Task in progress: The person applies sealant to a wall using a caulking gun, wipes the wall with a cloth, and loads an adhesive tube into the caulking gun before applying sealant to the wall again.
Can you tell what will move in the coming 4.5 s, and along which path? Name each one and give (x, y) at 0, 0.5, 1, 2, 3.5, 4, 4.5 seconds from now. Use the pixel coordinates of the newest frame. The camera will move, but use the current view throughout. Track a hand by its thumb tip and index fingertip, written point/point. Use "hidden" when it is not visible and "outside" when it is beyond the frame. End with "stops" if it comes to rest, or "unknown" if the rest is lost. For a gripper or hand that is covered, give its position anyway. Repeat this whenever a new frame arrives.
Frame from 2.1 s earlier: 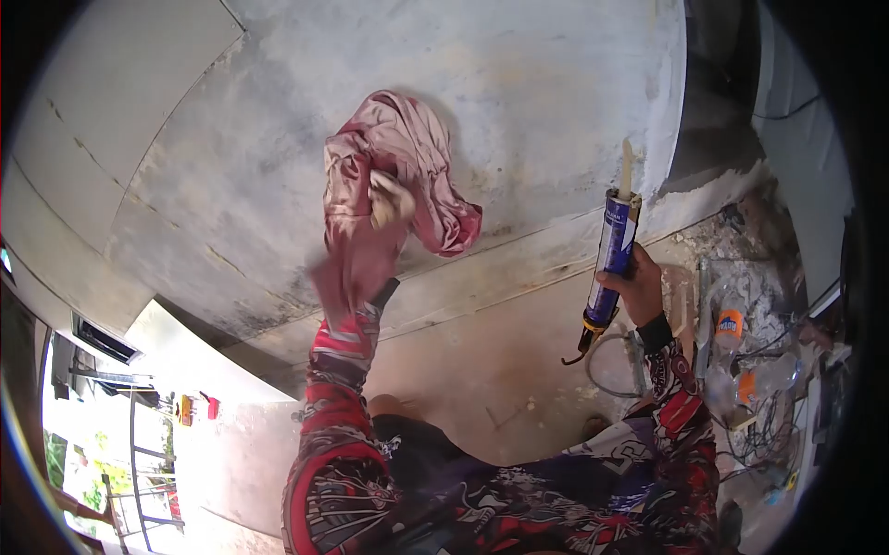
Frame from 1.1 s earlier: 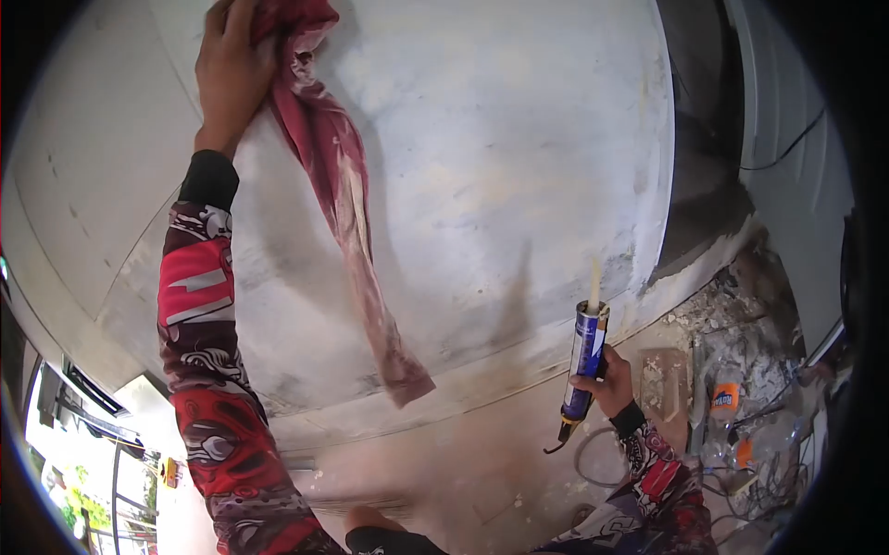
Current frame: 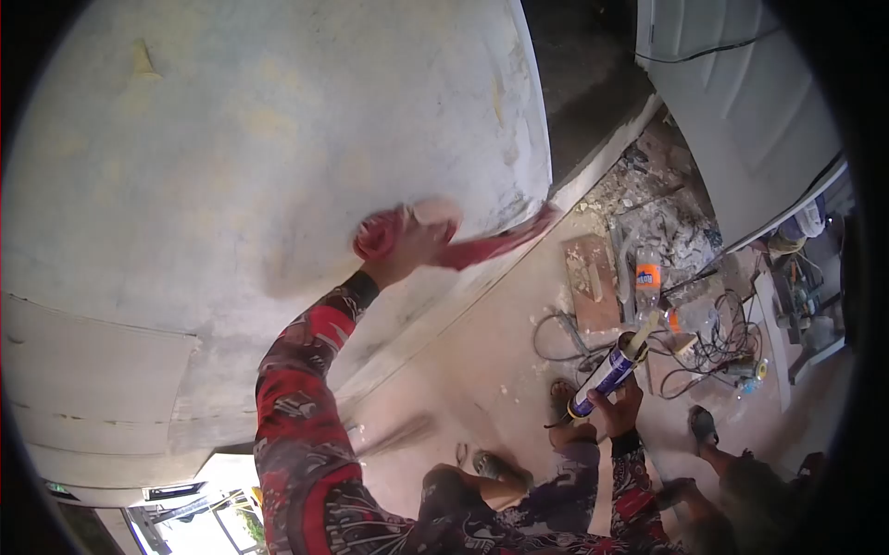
red and pink cloth: (431, 233) (253, 174) (65, 204) hidden hidden hidden hidden
yellow caulking gun with blue tube: (607, 377) (601, 392) (621, 337) (573, 307) (571, 322) (582, 317) (588, 301)
left hand: (424, 244)/(439, 229) (257, 200)/(265, 167) (73, 255)/(71, 228) unknown
right hand: (593, 394)/(608, 369) (593, 404)/(612, 369) (617, 348)/(641, 279) (561, 343)/(578, 269) (548, 360)/(579, 282) (557, 364)/(585, 282) (565, 342)/(590, 274)

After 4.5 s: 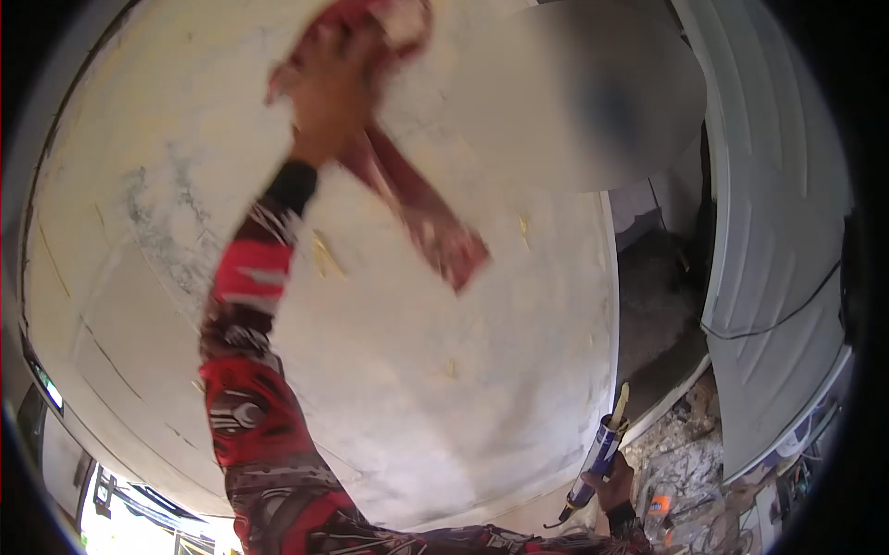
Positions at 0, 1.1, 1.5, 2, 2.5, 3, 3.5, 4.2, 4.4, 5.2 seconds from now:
red and pink cloth: (389, 111) (294, 124) (343, 110) (392, 227) (418, 223) (346, 330) (295, 353) (416, 385) (476, 379) (480, 435)
yellow caulking gun with blue tube: (596, 465) (595, 469) (596, 470) (603, 466) (600, 473) (602, 473) (589, 469) (588, 474) (599, 490) (613, 525)
left hand: (378, 63)/(379, 31) (288, 33)/(280, 10) outside (369, 111)/(359, 106) (416, 230)/(414, 212) (348, 349)/(344, 334) (305, 365)/(287, 360) (413, 395)/(414, 392) (467, 392)/(481, 384) (466, 449)/(482, 438)
right hand: (585, 476)/(599, 457) (586, 473)/(602, 456) (586, 477)/(603, 461) (590, 476)/(606, 459) (590, 481)/(610, 460) (594, 480)/(614, 456) (579, 473)/(603, 447) (576, 484)/(596, 462) (588, 499)/(609, 482) (598, 531)/(622, 519)

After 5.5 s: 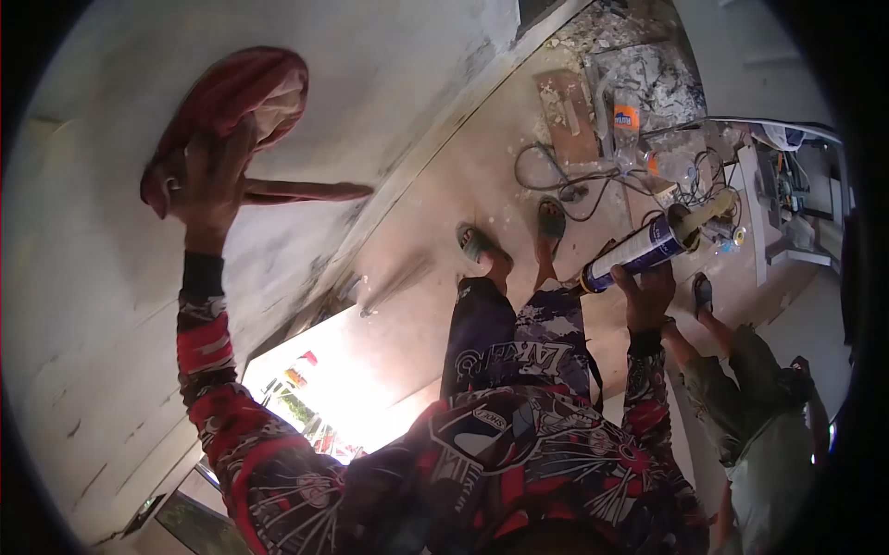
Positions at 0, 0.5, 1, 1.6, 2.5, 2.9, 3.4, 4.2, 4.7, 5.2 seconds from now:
red and pink cloth: (239, 111) (409, 150) (468, 56) (349, 47) hidden hidden (305, 35) (67, 489) (138, 529) (243, 374)
yellow caulking gun with blue tube: (632, 255) (615, 265) (606, 268) (624, 293) (654, 318) (656, 315) (654, 313) (569, 313) (513, 362) (485, 266)
left hand: (242, 151)/(244, 121) (422, 162)/(421, 160) (459, 82)/(470, 71) (324, 83)/(370, 38) unknown
right hand: (614, 270)/(641, 241) (599, 278)/(623, 253) (589, 281)/(610, 260) (609, 307)/(631, 280) (636, 333)/(657, 301) (640, 332)/(663, 295) (649, 323)/(672, 295) (554, 337)/(591, 280) (507, 380)/(530, 328) (484, 282)/(490, 244)

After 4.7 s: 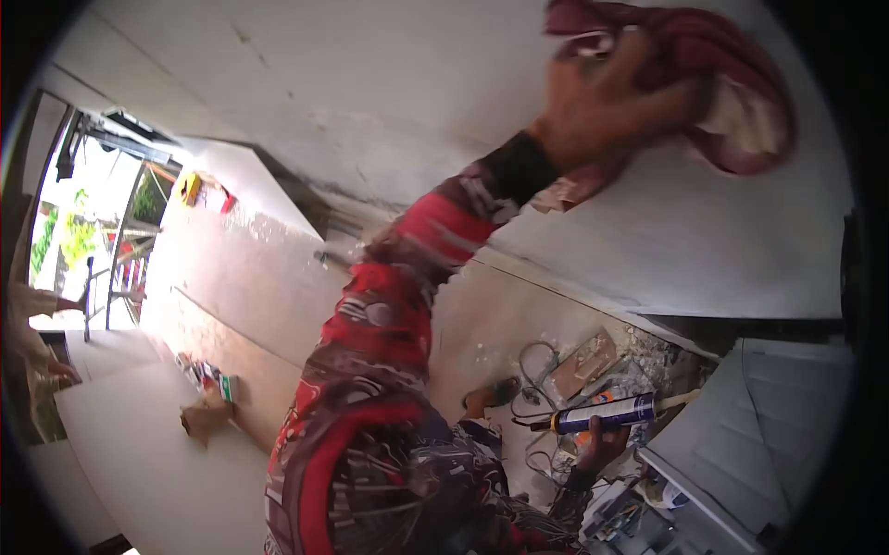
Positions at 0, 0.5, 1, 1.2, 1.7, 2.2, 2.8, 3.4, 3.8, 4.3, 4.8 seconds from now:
red and pink cloth: (694, 83) (427, 165) (441, 205) (453, 235) (424, 221) (549, 282) (479, 323) (469, 324) stops
yellow caulking gun with blue tube: (600, 415) (561, 368) (540, 355) (536, 358) (538, 360) (546, 360) (539, 351) (519, 331) (511, 277) (508, 261) (502, 259)
left hand: (674, 123)/(697, 118) (402, 146)/(380, 137) (440, 223)/(431, 220) (455, 247)/(442, 238) (427, 227)/(410, 218) (541, 269)/(541, 262) (476, 324)/(481, 312) (478, 350)/(496, 335) (467, 295)/(480, 286) (464, 278)/(475, 275) (457, 279)/(467, 279)
right hand: (597, 420)/(625, 406) (552, 373)/(579, 363) (536, 359)/(556, 350) (530, 361)/(551, 351) (534, 363)/(556, 353) (541, 363)/(561, 355) (541, 352)/(548, 342) (526, 336)/(526, 321) (529, 283)/(515, 258) (528, 268)/(510, 235) (524, 264)/(507, 228)

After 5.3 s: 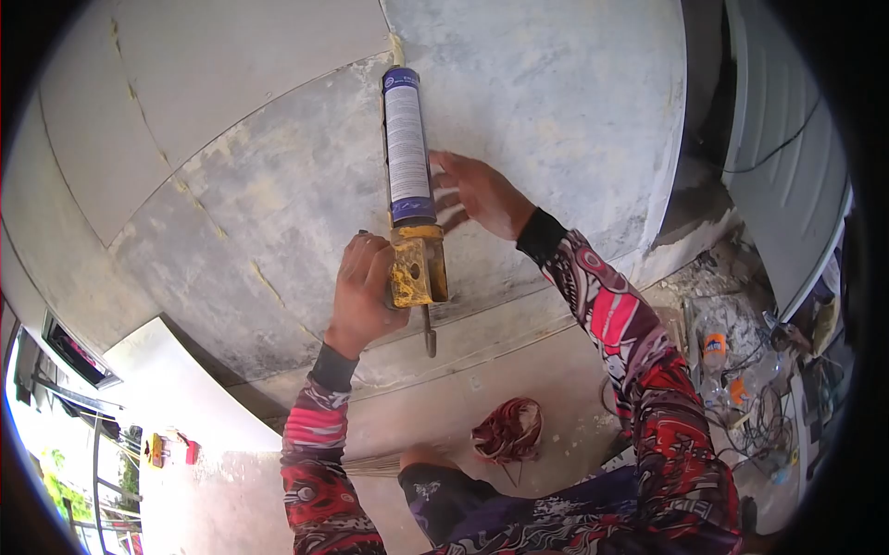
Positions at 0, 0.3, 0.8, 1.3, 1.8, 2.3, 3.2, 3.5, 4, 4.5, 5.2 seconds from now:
yellow caulking gun with blue tube: (410, 169) (406, 180) (361, 196) (311, 214) (277, 236) (239, 252) (195, 218) outside hidden hidden outside
left hand: (400, 292)/(396, 253) (379, 290)/(382, 257) (328, 312)/(331, 276) (291, 340)/(284, 302) (276, 355)/(261, 320) (252, 359)/(236, 333) (240, 337)/(221, 313) (200, 49)/(205, 35) unknown
right hand: (444, 155)/(415, 162) (536, 279)/(513, 263) (577, 334)/(565, 321) (572, 334)/(561, 321) (569, 337)/(560, 322) (566, 342)/(558, 325) (549, 354)/(542, 331) (544, 363)/(536, 340) (556, 356)/(549, 336) (559, 357)/(551, 334) (552, 360)/(544, 338)

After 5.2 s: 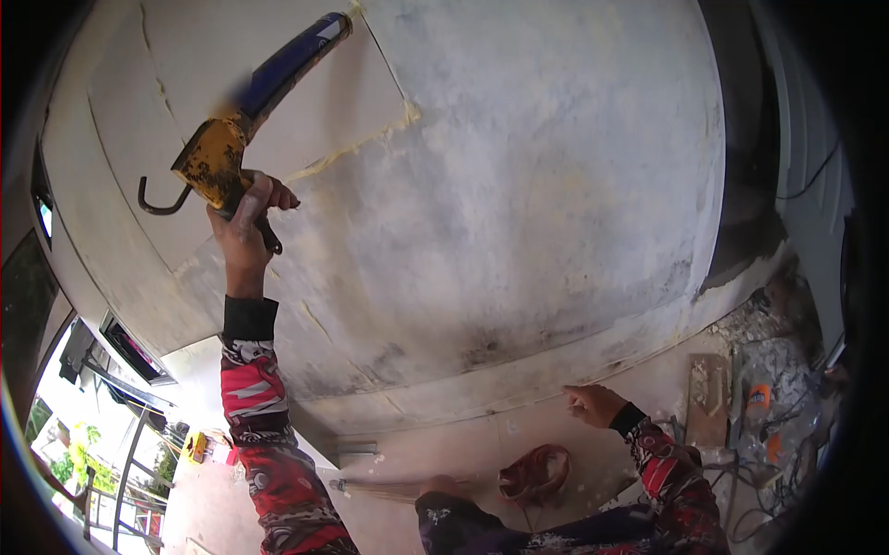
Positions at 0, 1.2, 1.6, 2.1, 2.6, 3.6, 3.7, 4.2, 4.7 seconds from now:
yellow caulking gun with blue tube: (261, 94) (284, 189) outside outside (450, 95) (456, 273) (453, 285) (470, 341) (472, 380)
left hand: (260, 183)/(262, 186) (277, 307)/(267, 263) (340, 36)/(342, 35) (389, 38)/(388, 46) (415, 197)/(404, 174) (416, 342)/(412, 327) (410, 356)/(403, 333) (429, 389)/(414, 390) (418, 419)/(431, 400)

